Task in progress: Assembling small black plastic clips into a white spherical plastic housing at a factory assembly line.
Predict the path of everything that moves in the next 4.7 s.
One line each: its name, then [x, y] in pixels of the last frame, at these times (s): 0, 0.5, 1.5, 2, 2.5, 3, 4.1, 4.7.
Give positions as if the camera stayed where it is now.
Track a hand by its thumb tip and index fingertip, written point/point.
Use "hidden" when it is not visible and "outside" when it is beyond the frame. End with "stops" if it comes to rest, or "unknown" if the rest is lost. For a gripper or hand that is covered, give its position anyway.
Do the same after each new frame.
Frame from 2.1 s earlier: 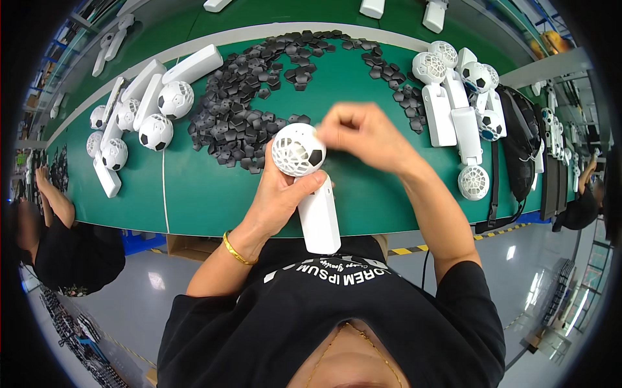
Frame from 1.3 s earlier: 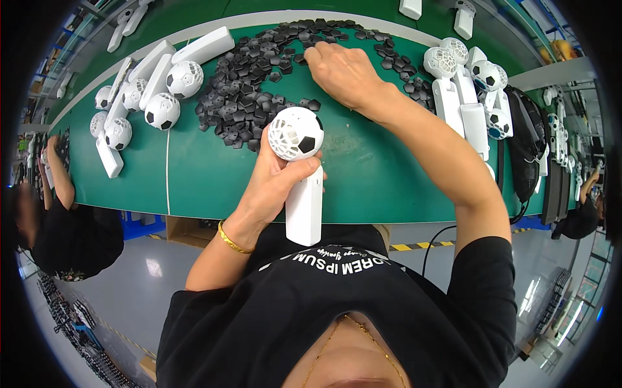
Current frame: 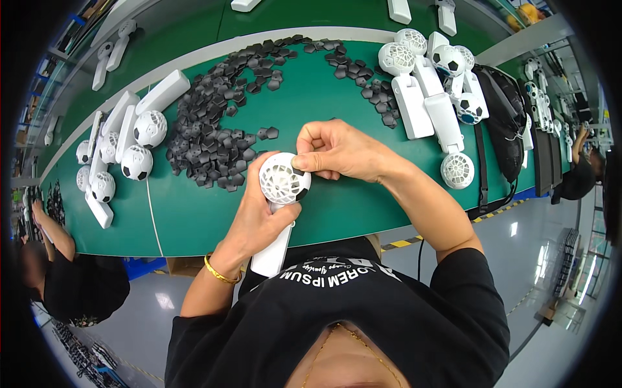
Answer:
white ball-head handheld fan: [279, 206] [275, 204] [280, 209] [281, 205] [285, 215] [273, 205] [277, 191] [279, 194]
black pentagonal plastic clip: hidden [359, 80] [306, 176] [310, 178] [322, 195] [308, 183] hidden hidden
black pentagonal plastic clip: hidden hidden hidden hidden hidden [276, 78] [306, 175] [299, 185]
left hand: [296, 205]/[277, 152] [292, 202]/[275, 155] [290, 214]/[293, 168] [288, 213]/[296, 168] [287, 222]/[298, 180] [280, 213]/[279, 175] [272, 200]/[279, 174] [266, 193]/[261, 182]
right hand: [292, 163]/[304, 161] [364, 80]/[367, 76] [305, 173]/[306, 170] [307, 179]/[309, 170] [314, 187]/[315, 174] [283, 78]/[276, 71] [310, 173]/[310, 169] [296, 184]/[303, 175]

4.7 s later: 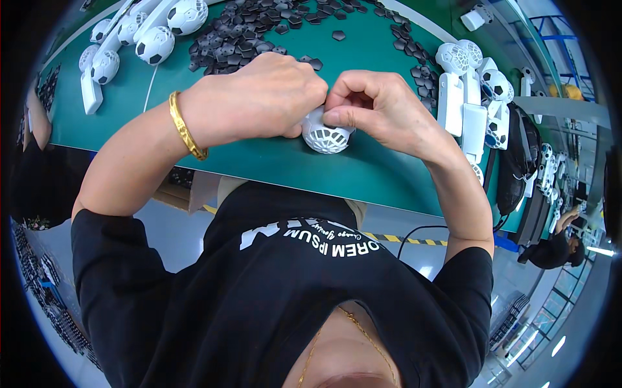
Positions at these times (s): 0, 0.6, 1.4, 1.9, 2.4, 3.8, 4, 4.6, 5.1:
white ball-head handheld fan: [301, 124] [301, 123] [301, 117] [301, 18] outside hidden hidden hidden hidden
white ball-head handheld fan: hidden hidden hidden outside outside [269, 110] [272, 120] [279, 122] [275, 125]
black pentagonal plastic clip: hidden hidden hidden hidden hidden hidden [333, 39] [292, 92] [288, 99]
left hand: [286, 119]/[285, 105] [285, 119]/[290, 101] [289, 114]/[288, 101] [302, 41]/[306, 18] outside [277, 86]/[283, 76] [270, 82]/[285, 82] [273, 83]/[278, 74] [272, 100]/[270, 84]
right hand: [327, 119]/[336, 114] [328, 112]/[338, 109] [327, 125]/[339, 107] [391, 32]/[393, 29] outside [341, 37]/[351, 36] [334, 39]/[340, 47] [297, 90]/[304, 97] [293, 93]/[302, 102]

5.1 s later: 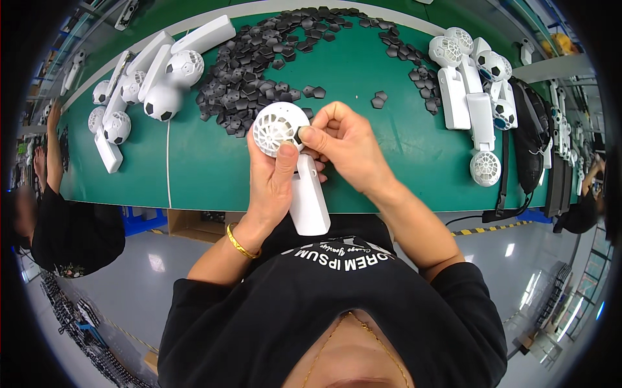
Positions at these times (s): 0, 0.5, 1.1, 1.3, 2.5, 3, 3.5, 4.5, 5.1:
white ball-head handheld fan: [294, 165] [280, 164] [282, 167] [285, 171] [309, 180] [289, 181] [293, 175] [299, 172] [301, 168]
black pentagonal plastic clip: [301, 134] [287, 135] [293, 134] [303, 144] [325, 174] hidden hidden hidden hidden
black pentagonal plastic clip: hidden hidden [305, 104] [295, 116] [329, 147] [327, 149] hidden hidden hidden
black pentagonal plastic clip: hidden hidden hidden hidden [327, 95] [325, 93] [326, 138] [338, 145] [347, 152]
black pentagonal plastic clip: hidden hidden hidden hidden hidden hidden hidden [290, 94] [345, 135]
left hand: [287, 140]/[281, 121] [271, 137]/[273, 124] [273, 136]/[276, 123] [287, 147]/[278, 119] [322, 177]/[301, 125] [316, 181]/[295, 132] [320, 186]/[303, 131] [320, 186]/[311, 138] [309, 181]/[305, 144]
right hand: [305, 127]/[315, 134] [309, 91]/[315, 87] [312, 91]/[309, 96] [301, 107]/[304, 112] [365, 102]/[367, 99] [329, 93]/[332, 88] [323, 130]/[329, 132] [296, 91]/[300, 81] [346, 131]/[341, 131]

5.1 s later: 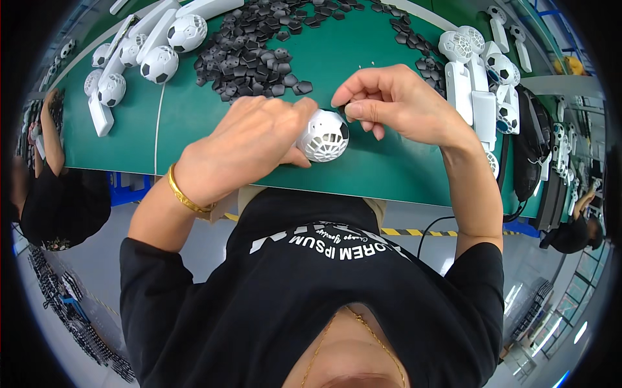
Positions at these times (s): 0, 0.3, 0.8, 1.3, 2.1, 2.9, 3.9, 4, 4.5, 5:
white ball-head handheld fan: [294, 139] [291, 136] [292, 131] [292, 126] outside outside outside outside hidden hidden
white ball-head handheld fan: [200, 15] [200, 15] [200, 15] [200, 15] [200, 15] [200, 15] [200, 9] [198, 10] [229, 31] [305, 170]
black pentagonal plastic clip: [344, 112] [331, 124] [328, 132] hidden hidden hidden hidden hidden hidden hidden
left hand: [301, 157]/[301, 117] [296, 152]/[284, 124] [296, 145]/[284, 121] [294, 155]/[295, 116] outside outside [222, 14]/outside [219, 13]/outside [229, 21]/outside [169, 156]/[224, 68]
right hand: [345, 107]/[341, 107] [333, 124]/[335, 123] [328, 131]/[332, 120] [317, 143]/[322, 118] [347, 93]/[350, 90] [351, 101]/[356, 96] [352, 86]/[355, 84] [352, 83]/[355, 82] [275, 121]/[287, 56] [347, 208]/[324, 131]

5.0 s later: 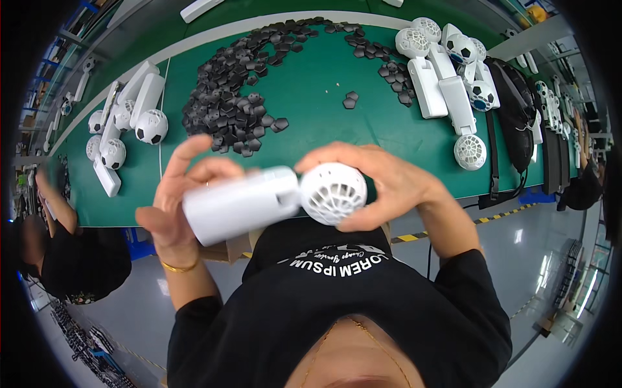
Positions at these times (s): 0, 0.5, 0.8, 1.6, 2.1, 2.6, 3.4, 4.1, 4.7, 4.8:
white ball-head handheld fan: [282, 197] [290, 188] [293, 177] [293, 175] [291, 174] [297, 173] [302, 175] [285, 172] [281, 175] [280, 175]
black pentagonal plastic clip: [349, 104] [349, 104] [350, 102] [306, 151] [299, 149] [314, 145] [327, 157] hidden hidden hidden
black pentagonal plastic clip: [352, 96] [352, 96] [352, 96] [352, 96] [352, 96] [352, 96] [324, 132] [309, 132] stops
left hand: [173, 203]/[205, 124] [318, 199]/[307, 144] [303, 163]/[305, 142] [299, 144]/[299, 127] [299, 144]/[298, 127] [303, 150]/[299, 130] [321, 165]/[299, 120] [311, 165]/[289, 122] stops
right hand: [336, 223]/[299, 159] [357, 110]/[356, 95] [352, 102]/[363, 96] [318, 149]/[320, 140] [314, 143]/[322, 128] [340, 120]/[344, 108] [324, 126]/[334, 129] [271, 78]/[274, 72] [274, 75]/[272, 70] [281, 79]/[278, 73]

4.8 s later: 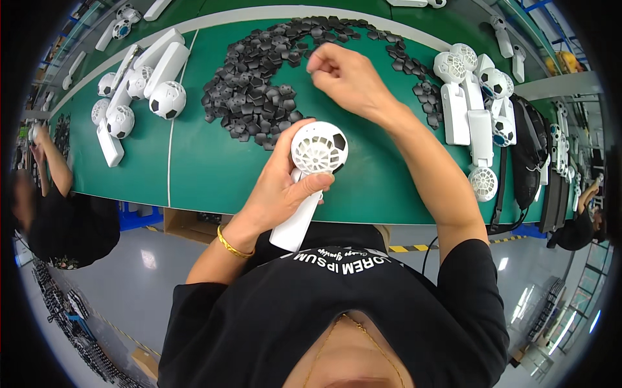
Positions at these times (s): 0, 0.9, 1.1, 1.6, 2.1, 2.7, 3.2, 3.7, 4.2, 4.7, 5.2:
white ball-head handheld fan: [306, 181] [321, 185] [321, 186] [320, 184] [319, 186] [321, 186] [319, 187] [311, 178] [311, 175] [316, 171] [318, 172]
black pentagonal plastic clip: [338, 142] hidden hidden hidden hidden hidden hidden [364, 169] hidden hidden hidden
black pentagonal plastic clip: [311, 73] [361, 161] [360, 159] [362, 156] [360, 162] [362, 167] [360, 172] [344, 148] [352, 148] hidden hidden
black pentagonal plastic clip: hidden hidden hidden hidden hidden hidden hidden hidden [392, 65] [344, 159] [343, 166]
left hand: [335, 176]/[316, 121] [346, 202]/[341, 149] [346, 202]/[341, 148] [345, 201]/[340, 146] [344, 204]/[341, 150] [343, 206]/[346, 152] [339, 211]/[346, 154] [339, 201]/[338, 143] [338, 194]/[337, 138] [320, 187]/[314, 153] [321, 187]/[307, 159]
right hand: [315, 77]/[312, 70] [357, 157]/[366, 152] [355, 155]/[366, 152] [355, 147]/[371, 153] [352, 153]/[369, 155] [353, 165]/[368, 158] [354, 171]/[363, 155] [387, 68]/[392, 63] [392, 71]/[398, 69] [344, 153]/[346, 150] [339, 160]/[348, 150]

